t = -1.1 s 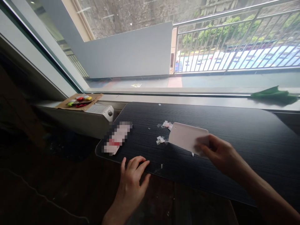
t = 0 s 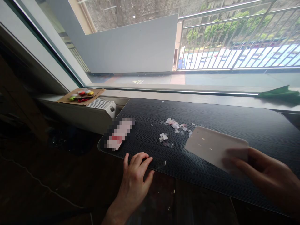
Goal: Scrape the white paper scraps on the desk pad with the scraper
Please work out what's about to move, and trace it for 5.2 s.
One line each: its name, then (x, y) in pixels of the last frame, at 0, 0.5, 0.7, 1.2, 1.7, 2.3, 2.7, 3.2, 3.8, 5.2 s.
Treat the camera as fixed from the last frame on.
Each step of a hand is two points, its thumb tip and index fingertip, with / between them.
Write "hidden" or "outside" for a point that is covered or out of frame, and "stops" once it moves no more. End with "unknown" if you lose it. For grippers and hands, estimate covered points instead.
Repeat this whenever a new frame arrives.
white plastic scraper: (217, 149) (203, 147) (205, 151) (214, 153) (205, 159) (195, 161) (212, 154) (195, 160) (233, 153) (212, 158)
narrow white paper scrap: hidden hidden hidden hidden hidden hidden hidden hidden (197, 151) (197, 167)
right hand: (227, 156)/(222, 154) (216, 154)/(209, 153) (217, 157)/(211, 155) (224, 159)/(218, 155) (217, 160)/(211, 158) (210, 163)/(202, 161) (226, 164)/(220, 160) (206, 172)/(201, 168) (244, 166)/(238, 161) (224, 160)/(218, 159)

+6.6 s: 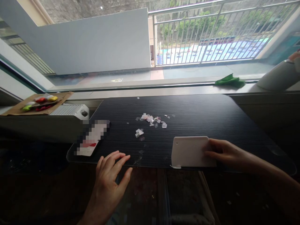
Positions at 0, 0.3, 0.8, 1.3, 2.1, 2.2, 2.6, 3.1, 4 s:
white plastic scraper: (193, 152) (195, 148) (198, 154) (197, 154) (198, 154) (196, 154) (190, 145) (161, 133) (156, 137)
left hand: (126, 166)/(130, 158) (127, 166)/(131, 157) (128, 166)/(131, 158) (127, 165)/(131, 157) (131, 166)/(135, 157) (132, 166)/(135, 157) (132, 168)/(138, 163) (128, 168)/(135, 160) (123, 170)/(129, 161)
right hand: (203, 152)/(199, 153) (206, 150)/(202, 151) (207, 155)/(202, 155) (206, 155)/(202, 155) (206, 156)/(206, 157) (206, 157)/(206, 157) (201, 149)/(199, 149) (168, 138)/(169, 138) (164, 139)/(164, 139)

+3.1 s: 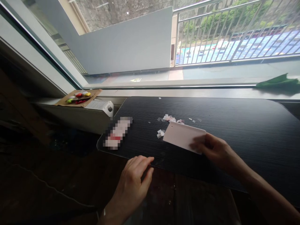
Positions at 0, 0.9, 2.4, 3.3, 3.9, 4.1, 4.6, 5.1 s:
white plastic scraper: (185, 137) (179, 141) (182, 158) (190, 162) (182, 146) (184, 138) (181, 153) (191, 153)
left hand: (150, 167)/(156, 160) (144, 168)/(150, 160) (143, 169)/(149, 160) (148, 169)/(154, 162) (143, 169)/(149, 161) stops
right hand: (194, 144)/(193, 144) (189, 144)/(188, 145) (192, 164)/(190, 163) (200, 166)/(196, 164) (192, 150)/(188, 149) (193, 146)/(191, 145) (190, 155)/(188, 156) (203, 158)/(202, 162)

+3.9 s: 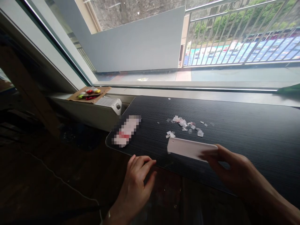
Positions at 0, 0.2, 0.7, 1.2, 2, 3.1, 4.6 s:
white plastic scraper: (193, 149) (194, 142) (191, 157) (203, 158) (208, 144) (218, 150) (219, 149)
crumpled white paper scrap: (171, 134) (171, 134) (171, 134) (171, 134) (175, 146) (186, 147) hidden
left hand: (151, 170)/(157, 162) (152, 170)/(159, 162) (151, 170)/(158, 162) (152, 170)/(158, 162) (159, 162)/(165, 155) (162, 163)/(168, 156) (164, 138)/(167, 138)
right hand: (204, 155)/(199, 154) (204, 150)/(202, 149) (201, 160)/(198, 161) (217, 165)/(214, 168) (215, 150)/(215, 150) (231, 159)/(226, 157) (227, 160)/(226, 160)

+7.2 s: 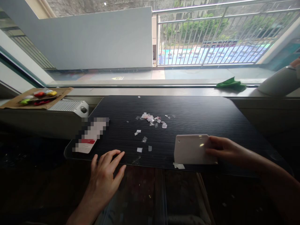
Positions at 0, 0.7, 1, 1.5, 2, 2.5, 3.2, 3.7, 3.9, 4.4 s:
white plastic scraper: (195, 149) (199, 148) (171, 142) (172, 143) (206, 140) (205, 152) (201, 158) (162, 138) (165, 136) (163, 138)
square white paper scrap: (140, 150) (140, 150) (140, 150) (155, 158) (186, 156) (186, 166) hidden hidden hidden hidden
translucent square scrap: (150, 148) (150, 148) (147, 149) (150, 137) stops
right hand: (203, 150)/(201, 149) (209, 153)/(210, 151) (180, 144)/(182, 144) (179, 142)/(182, 145) (215, 143)/(216, 143) (214, 155)/(210, 152) (210, 162)/(210, 162) (171, 141)/(171, 140) (174, 140)/(173, 139) (172, 142)/(171, 142)

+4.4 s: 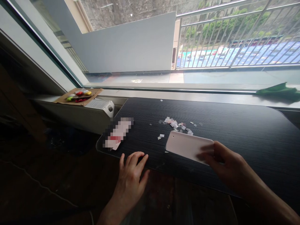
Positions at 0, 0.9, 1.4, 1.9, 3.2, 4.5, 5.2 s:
white plastic scraper: (190, 147) (195, 152) (206, 159) (221, 156) (235, 167) (189, 159) (193, 162)
translucent square scrap: (174, 143) (174, 143) (174, 143) (174, 143) (174, 143) (168, 168) (168, 171)
right hand: (202, 153)/(199, 152) (206, 159)/(205, 159) (217, 166)/(216, 164) (234, 164)/(234, 162) (251, 175)/(250, 175) (198, 162)/(199, 163) (203, 167)/(201, 166)

